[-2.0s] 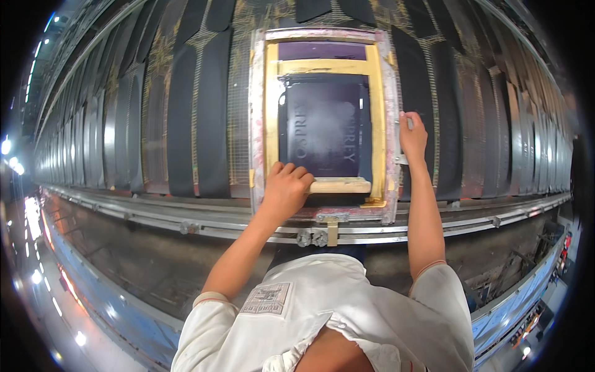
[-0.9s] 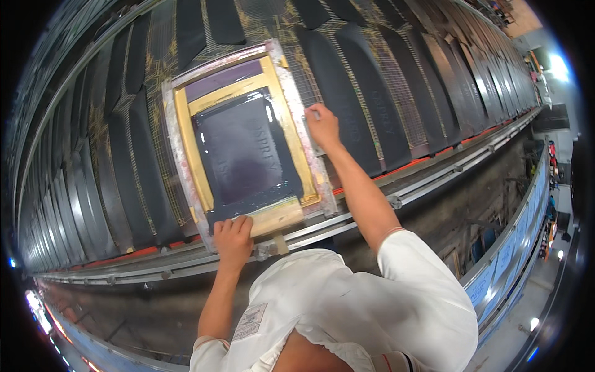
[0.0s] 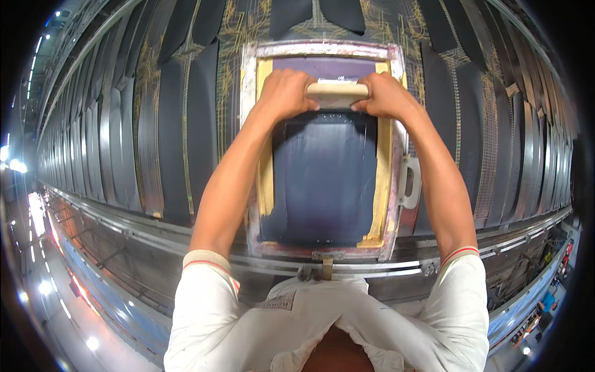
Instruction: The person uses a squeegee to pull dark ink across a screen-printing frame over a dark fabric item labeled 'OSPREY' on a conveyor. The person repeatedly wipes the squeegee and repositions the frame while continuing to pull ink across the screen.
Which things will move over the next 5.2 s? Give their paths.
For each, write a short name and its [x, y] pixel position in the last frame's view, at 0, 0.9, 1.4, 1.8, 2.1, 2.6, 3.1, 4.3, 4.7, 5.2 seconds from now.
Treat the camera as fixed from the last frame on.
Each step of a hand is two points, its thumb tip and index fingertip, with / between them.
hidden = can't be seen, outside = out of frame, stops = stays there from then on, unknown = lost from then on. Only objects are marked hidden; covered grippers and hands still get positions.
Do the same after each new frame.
screen-printing frame with yellow tape: [324, 151] [324, 151] [324, 151] [324, 151] [331, 146] [265, 146] [259, 149] [247, 150] stops
wooden-handled squeegee: [333, 92] [332, 110] [330, 118] [319, 235] [317, 241] [246, 255] [243, 262] [231, 132] [230, 216] [233, 88]
left hand: [315, 107]/[311, 89] [311, 122]/[309, 107] [309, 131]/[306, 116] [295, 237]/[297, 231] [291, 242]/[296, 236] [223, 258]/[224, 251] [223, 265]/[226, 257] [215, 147]/[212, 135] [214, 218]/[212, 212] [215, 108]/[214, 92]
right hand: [358, 107]/[360, 94] [355, 124]/[358, 111] [352, 133]/[355, 121] [337, 236]/[348, 218] [416, 160]/[416, 160] [337, 163]/[339, 163] [333, 156]/[336, 158] [253, 143]/[260, 132] [254, 222]/[255, 214] [254, 101]/[260, 86]

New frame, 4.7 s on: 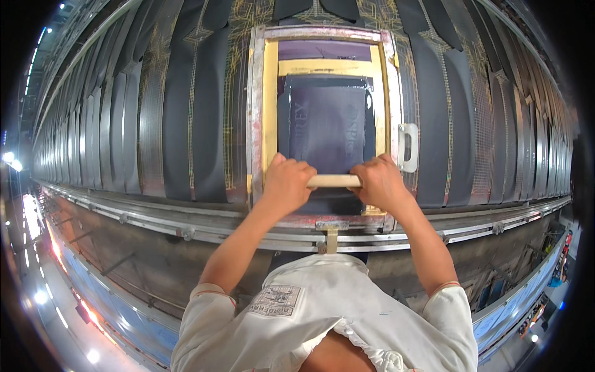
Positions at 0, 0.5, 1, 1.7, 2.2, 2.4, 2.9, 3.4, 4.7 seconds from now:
screen-printing frame with yellow tape: [325, 126] [325, 126] [325, 126] [338, 129] [302, 119] stops
wooden-handled squeegee: [331, 181] [332, 65] [331, 183] [332, 216] [314, 222] [315, 221] [311, 136] [308, 61] [306, 50]
left hand: [311, 185]/[311, 178] [315, 78]/[311, 65] [313, 186]/[311, 179] [300, 221]/[308, 210] [287, 234]/[297, 223] [287, 234]/[299, 223] [281, 146]/[294, 129] [292, 74]/[287, 61] [291, 63]/[286, 50]
right hand: [354, 186]/[358, 177] [352, 78]/[354, 68] [351, 188]/[356, 180] [430, 129]/[429, 131] [396, 119]/[395, 119] [398, 118]/[397, 118] [387, 104]/[392, 102] [330, 69]/[334, 60] [327, 64]/[332, 55]

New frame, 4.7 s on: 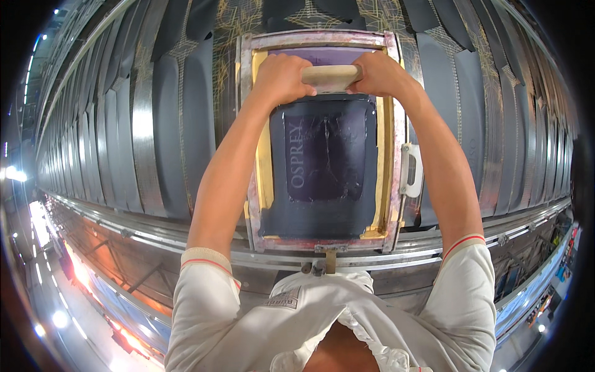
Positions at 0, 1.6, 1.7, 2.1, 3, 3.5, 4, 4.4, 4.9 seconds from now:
wooden-handled squeegee: [329, 75] [333, 255] [333, 253] [337, 202] [333, 166] [334, 128] [329, 87] [328, 227] [328, 239]
left hand: [313, 92]/[307, 74] [307, 263]/[319, 257] [306, 262]/[318, 256] [302, 210]/[316, 198] [311, 177]/[307, 167] [310, 139]/[308, 129] [313, 108]/[307, 88] [305, 227]/[308, 222] [300, 242]/[308, 235]
right hand: [352, 93]/[357, 81] [418, 156]/[417, 154] [417, 155]/[416, 153] [414, 149]/[418, 145] [357, 173]/[359, 166] [356, 139]/[361, 131] [355, 106]/[358, 98] [345, 230]/[354, 215] [425, 149]/[427, 149]

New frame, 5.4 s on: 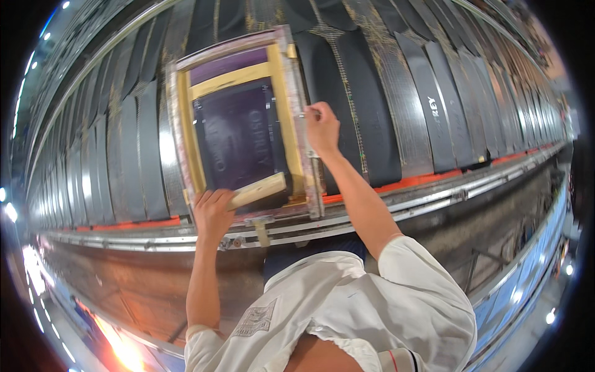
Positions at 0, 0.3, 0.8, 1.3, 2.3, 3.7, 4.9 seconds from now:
screen-printing frame with yellow tape: [241, 126] [258, 127] [259, 128] [259, 128] [259, 128] [246, 131] [212, 137]
wooden-handled squeegee: [249, 194] [266, 212] [256, 129] [257, 81] [254, 79] [253, 193] [236, 130]
left hand: [229, 207]/[232, 195] [241, 220]/[249, 209] [232, 138]/[239, 126] [242, 95]/[238, 83] [239, 93]/[235, 84] [232, 199]/[235, 191] [215, 138]/[220, 131]
right hand: [308, 108]/[311, 110] [326, 109]/[329, 112] [298, 98]/[304, 95] [274, 88]/[278, 79] [273, 87]/[276, 77] [324, 104]/[328, 107] [273, 124]/[280, 113]

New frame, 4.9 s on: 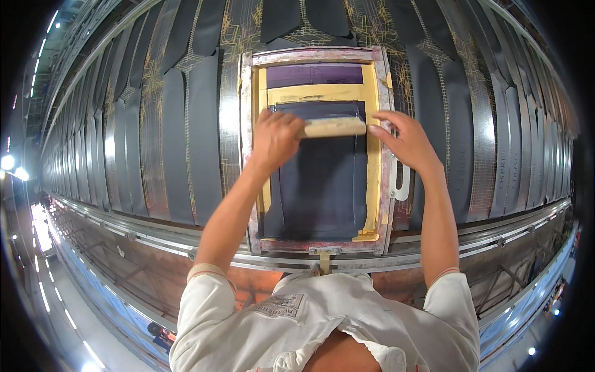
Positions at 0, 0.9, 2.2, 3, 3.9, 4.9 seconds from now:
screen-printing frame with yellow tape: [318, 149] [318, 149] [318, 149] [278, 135] [269, 157] [269, 157]
wooden-handled squeegee: [323, 128] [335, 204] [336, 197] [286, 197] [284, 121] [297, 161]
left hand: [295, 134]/[302, 127] [313, 205]/[313, 199] [308, 202]/[315, 194] [264, 206]/[269, 197] [264, 132]/[259, 121] [275, 168]/[272, 160]
right hand: [373, 133]/[377, 119] [355, 207]/[357, 197] [386, 152]/[394, 144] [359, 107]/[363, 111] [335, 130]/[346, 114] [320, 169]/[320, 159]

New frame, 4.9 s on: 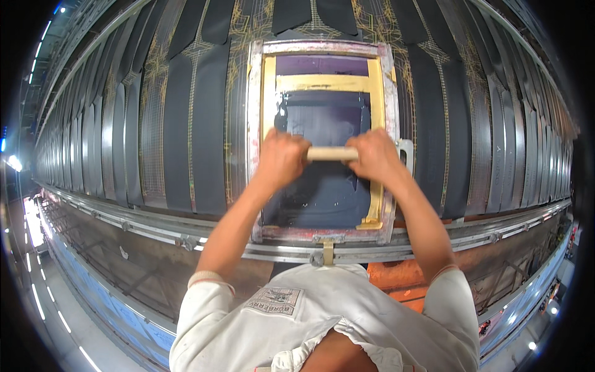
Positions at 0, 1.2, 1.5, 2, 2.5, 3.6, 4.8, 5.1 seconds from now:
screen-printing frame with yellow tape: [323, 139] [345, 130] [340, 128] [250, 128] [233, 135] [233, 135] [249, 128] [275, 127]
wooden-handled squeegee: [329, 153] [348, 188] [347, 183] [271, 198] [270, 132] [281, 179] [279, 185] [292, 192]
left hand: [306, 159]/[305, 151] [321, 191]/[327, 185] [318, 189]/[325, 180] [250, 205]/[255, 193] [247, 139]/[252, 129] [260, 181]/[260, 173] [257, 191]/[262, 181] [264, 199]/[270, 187]
right hand: [350, 162]/[351, 152] [420, 119]/[423, 121] [419, 112]/[420, 116] [350, 102]/[355, 105] [331, 121]/[340, 122] [307, 180]/[304, 173] [346, 124]/[357, 116] [382, 109]/[387, 113]

